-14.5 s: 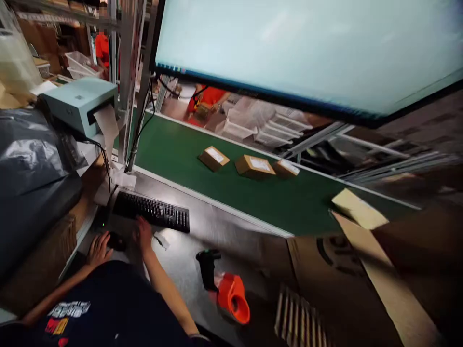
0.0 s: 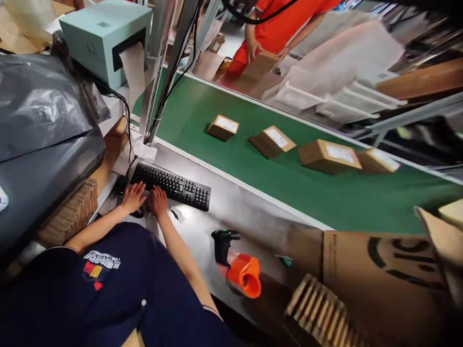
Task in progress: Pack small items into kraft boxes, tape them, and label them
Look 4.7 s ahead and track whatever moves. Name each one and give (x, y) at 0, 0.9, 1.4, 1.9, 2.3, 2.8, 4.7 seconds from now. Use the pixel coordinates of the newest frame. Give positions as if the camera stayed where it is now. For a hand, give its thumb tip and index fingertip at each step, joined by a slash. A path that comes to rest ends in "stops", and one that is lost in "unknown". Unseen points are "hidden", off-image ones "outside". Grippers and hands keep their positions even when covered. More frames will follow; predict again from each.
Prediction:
small clear plastic bag of parts: (170, 210) (170, 210) (170, 210) (170, 210) (170, 210) (170, 210) outside
left hand: (144, 196)/(145, 185) (141, 189)/(147, 181) (146, 187)/(149, 179) (147, 186)/(149, 178) (145, 183)/(143, 171) (144, 189)/(143, 177) outside
right hand: (149, 197)/(149, 192) (153, 199)/(154, 187) (158, 196)/(160, 189) (156, 195)/(146, 189) (143, 207)/(139, 201) (182, 236)/(186, 231) outside

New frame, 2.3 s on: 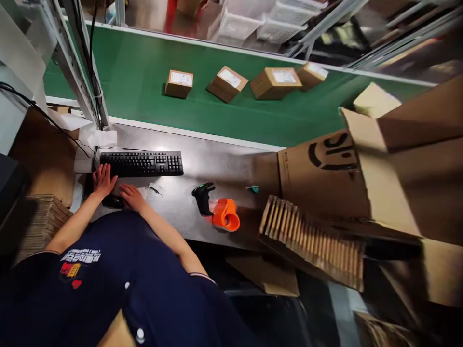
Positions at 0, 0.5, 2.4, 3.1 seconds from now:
small clear plastic bag of parts: (145, 192) (145, 192) outside (147, 233)
left hand: (116, 175)/(110, 164) (117, 182)/(112, 170) outside (121, 216)/(124, 207)
right hand: (123, 198)/(118, 194) (167, 209)/(170, 202) outside (154, 216)/(151, 216)

